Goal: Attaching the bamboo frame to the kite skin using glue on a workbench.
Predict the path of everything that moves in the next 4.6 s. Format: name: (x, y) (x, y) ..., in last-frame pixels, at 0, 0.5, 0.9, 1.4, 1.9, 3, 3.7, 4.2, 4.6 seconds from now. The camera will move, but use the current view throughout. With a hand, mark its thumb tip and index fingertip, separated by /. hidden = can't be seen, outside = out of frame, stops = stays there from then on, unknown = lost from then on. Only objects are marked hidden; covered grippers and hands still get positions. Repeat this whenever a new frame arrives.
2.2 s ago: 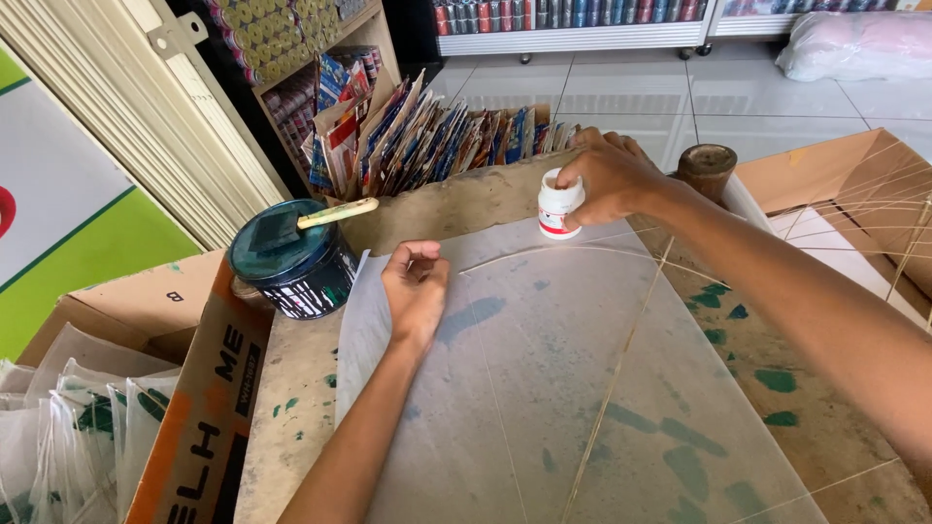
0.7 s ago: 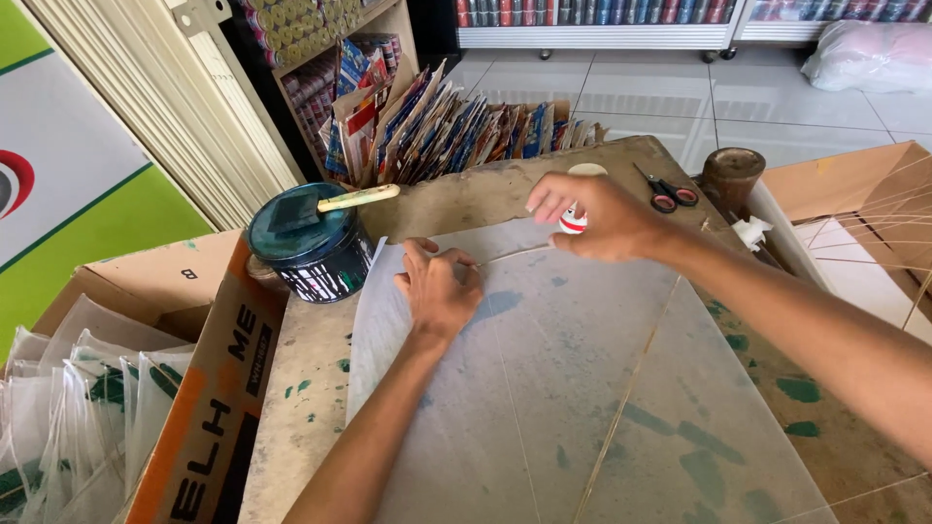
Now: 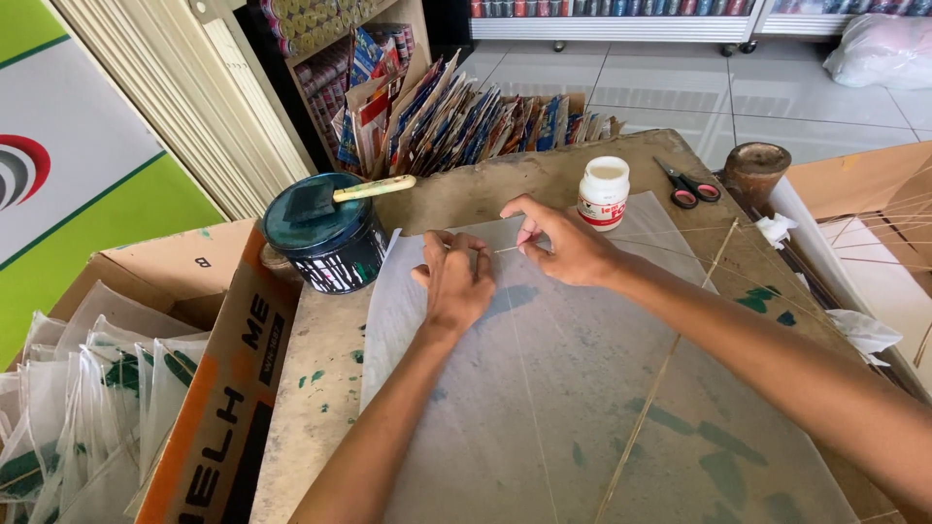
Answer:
right hand: (523, 251)/(501, 217) (522, 243)/(503, 216) (514, 241)/(495, 230) (513, 242)/(497, 233) (511, 247)/(493, 236) (531, 243)/(514, 229) (525, 250)/(506, 235) (523, 251)/(499, 236) (521, 253)/(495, 237)

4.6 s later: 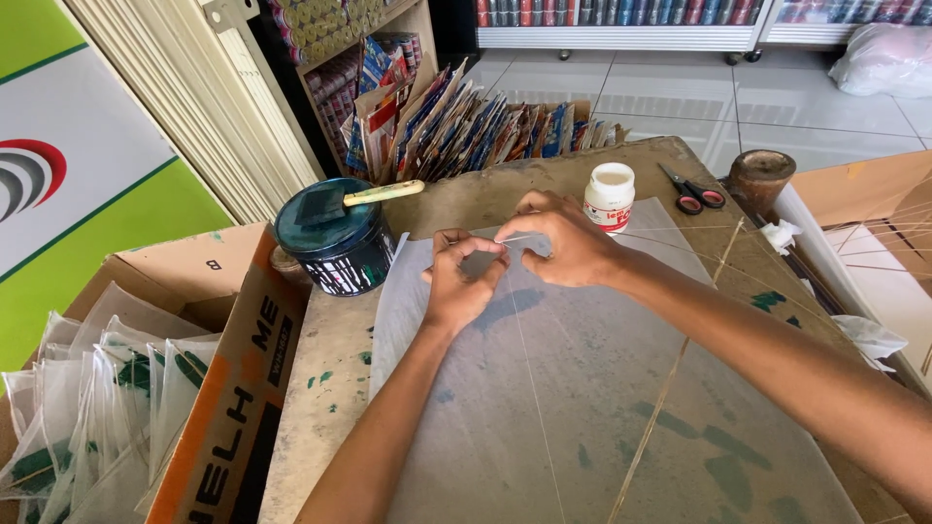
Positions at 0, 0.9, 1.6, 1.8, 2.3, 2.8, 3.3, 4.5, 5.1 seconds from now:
right hand: (528, 256)/(502, 240) (540, 251)/(518, 236) (535, 251)/(512, 236) (534, 253)/(515, 242) (531, 255)/(505, 245) (540, 248)/(514, 233) (538, 251)/(513, 240) (551, 249)/(532, 237) (543, 253)/(522, 241)

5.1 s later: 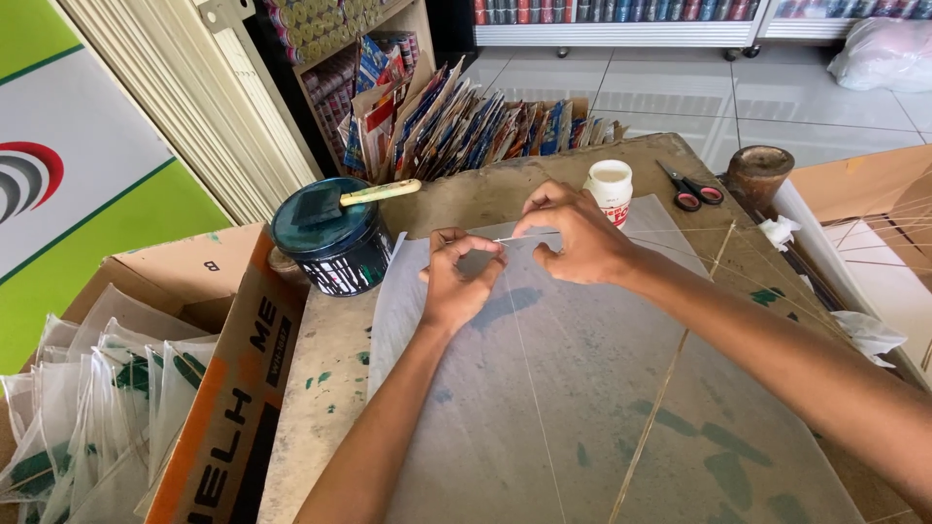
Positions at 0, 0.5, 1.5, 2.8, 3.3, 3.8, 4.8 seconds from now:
white glue jar with red label: (610, 192) (610, 192) (610, 192) (630, 156) (642, 168) stops
bamboo kite frame with string: (671, 367) (670, 367) (649, 383) (644, 375) (652, 351) (685, 272) (811, 129)
left hand: (502, 262)/(497, 251) (501, 260)/(496, 251) (497, 256)/(492, 245) (597, 207)/(593, 192) (642, 246)/(644, 254) (637, 134)/(652, 143) outside
right hand: (541, 251)/(520, 239) (530, 253)/(507, 240) (638, 207)/(620, 167) (621, 180)/(666, 110) (729, 219)/(728, 157) outside (822, 34)/outside

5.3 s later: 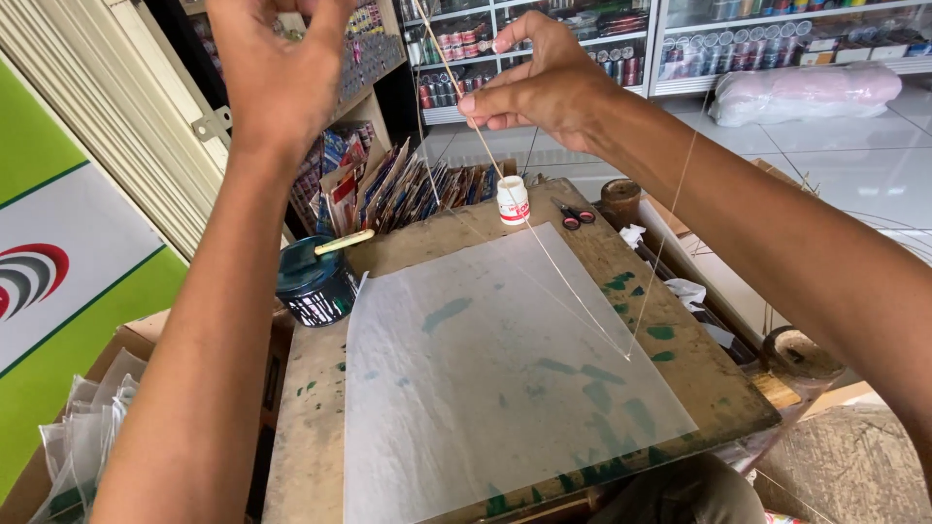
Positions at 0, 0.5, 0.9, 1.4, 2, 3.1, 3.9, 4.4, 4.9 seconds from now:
bamboo kite frame with string: (492, 160) (486, 187) (482, 234) (480, 273) (483, 294) (495, 310) (499, 322) (510, 342) (524, 353)
left hand: outside (444, 47)/(460, 41) (424, 217)/(436, 199) (452, 260)/(454, 264) (440, 273)/(443, 278) (434, 283)/(440, 288) (455, 302)/(461, 295) (500, 340)/(506, 342) (514, 348)/(508, 359)
right hand: (460, 109)/(494, 50) (464, 164)/(468, 110) (471, 231)/(476, 186) (468, 263)/(468, 222) (485, 280)/(492, 238) (579, 349)/(572, 304) (588, 351)/(576, 312) (593, 368)/(579, 327) (601, 385)/(587, 342)

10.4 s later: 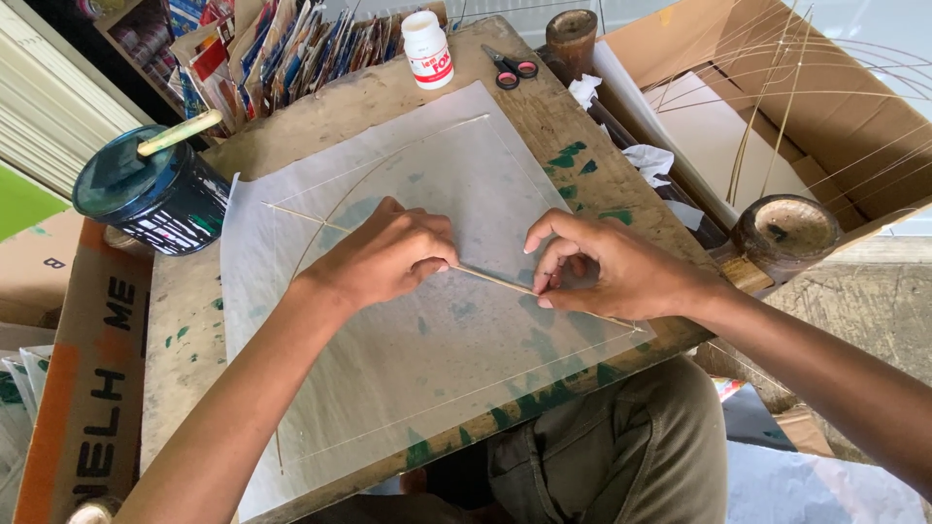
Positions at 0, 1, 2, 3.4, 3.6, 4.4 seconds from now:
left hand: (446, 262)/(439, 278) (445, 262)/(436, 278) (443, 262)/(438, 277) (429, 263)/(446, 270) (426, 264)/(445, 272) (420, 260)/(444, 272)
right hand: (548, 303)/(527, 259) (548, 301)/(520, 264) (595, 320)/(526, 273) (586, 329)/(524, 290) (586, 326)/(522, 286) (582, 332)/(516, 291)

